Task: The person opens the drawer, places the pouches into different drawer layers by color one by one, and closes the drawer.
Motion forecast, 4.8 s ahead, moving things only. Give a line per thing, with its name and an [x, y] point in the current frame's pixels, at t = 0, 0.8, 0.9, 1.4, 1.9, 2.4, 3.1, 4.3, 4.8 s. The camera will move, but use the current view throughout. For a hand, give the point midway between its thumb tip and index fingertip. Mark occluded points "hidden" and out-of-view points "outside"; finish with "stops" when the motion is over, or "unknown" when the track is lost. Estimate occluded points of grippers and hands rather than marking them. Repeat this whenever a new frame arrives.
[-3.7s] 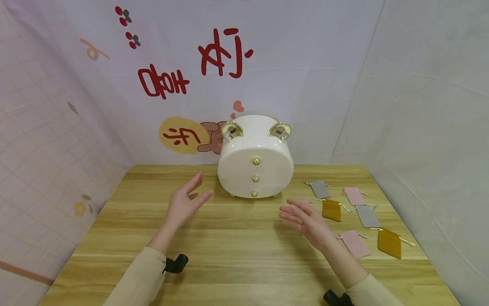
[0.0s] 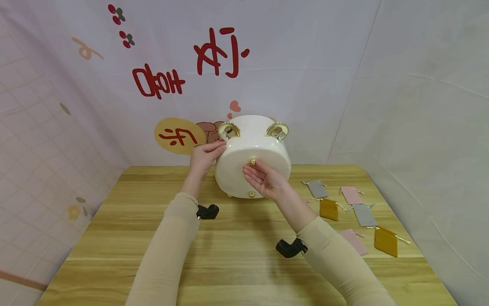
white drawer with gold knob: [253, 158] [254, 168] [254, 169] [255, 173] [255, 176] [255, 180] stops
right hand: [253, 162] [254, 176] [254, 178] [256, 185] [255, 188] [256, 198] [257, 205] [285, 214] [311, 209]

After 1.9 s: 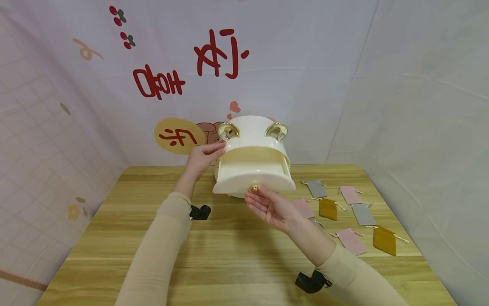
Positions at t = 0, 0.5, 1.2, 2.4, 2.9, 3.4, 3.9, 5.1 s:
right hand: [255, 188] [256, 197] [257, 204] [284, 213] [310, 209] [331, 204] [345, 210] [344, 230]

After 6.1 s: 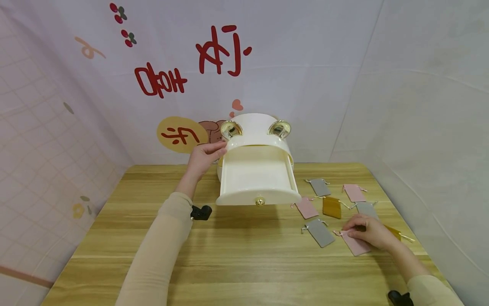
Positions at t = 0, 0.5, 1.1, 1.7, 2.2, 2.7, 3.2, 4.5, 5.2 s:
pink drawstring pouch: [356, 242] [355, 243] [351, 226] [336, 212] [329, 194] [316, 174] [294, 169] [262, 171] [252, 169]
right hand: [349, 234] [348, 232] [349, 216] [336, 201] [329, 181] [317, 161] [294, 154] [258, 157] [250, 154]

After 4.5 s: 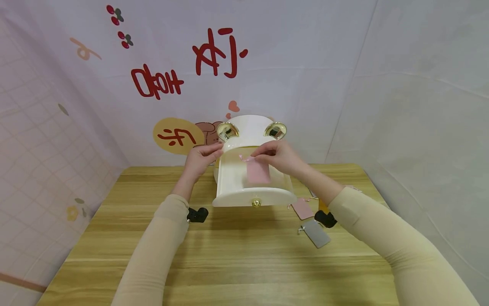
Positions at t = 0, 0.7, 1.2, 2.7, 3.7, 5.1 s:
pink drawstring pouch: [258, 172] [248, 170] [246, 179] stops
right hand: [255, 158] [247, 155] [255, 156] [304, 165] [304, 192] [298, 201]

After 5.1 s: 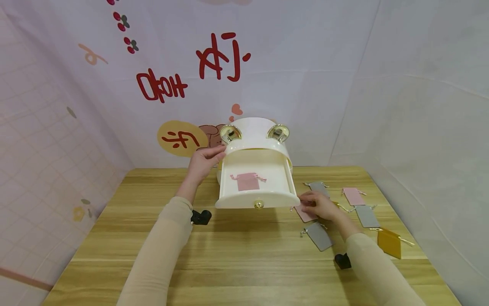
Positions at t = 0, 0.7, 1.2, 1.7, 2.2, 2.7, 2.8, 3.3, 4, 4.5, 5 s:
pink drawstring pouch: [306, 212] [306, 212] [306, 212] [306, 212] [305, 213] [305, 211] [305, 210] [308, 205] [316, 184] [312, 173] [299, 171]
right hand: [301, 204] [301, 206] [301, 207] [301, 207] [301, 204] [303, 200] [303, 199] [311, 194] [319, 171] [315, 159] [299, 156]

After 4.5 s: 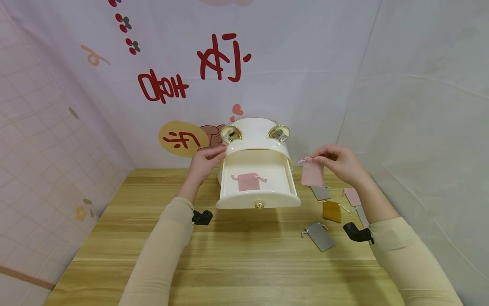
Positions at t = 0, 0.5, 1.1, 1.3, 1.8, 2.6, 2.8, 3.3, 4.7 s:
pink drawstring pouch: [313, 173] [299, 171] [282, 170] [279, 171] [274, 176] [270, 182] stops
right hand: [315, 159] [299, 156] [280, 155] [277, 157] [272, 165] [274, 163] [281, 164] [309, 168] [350, 180]

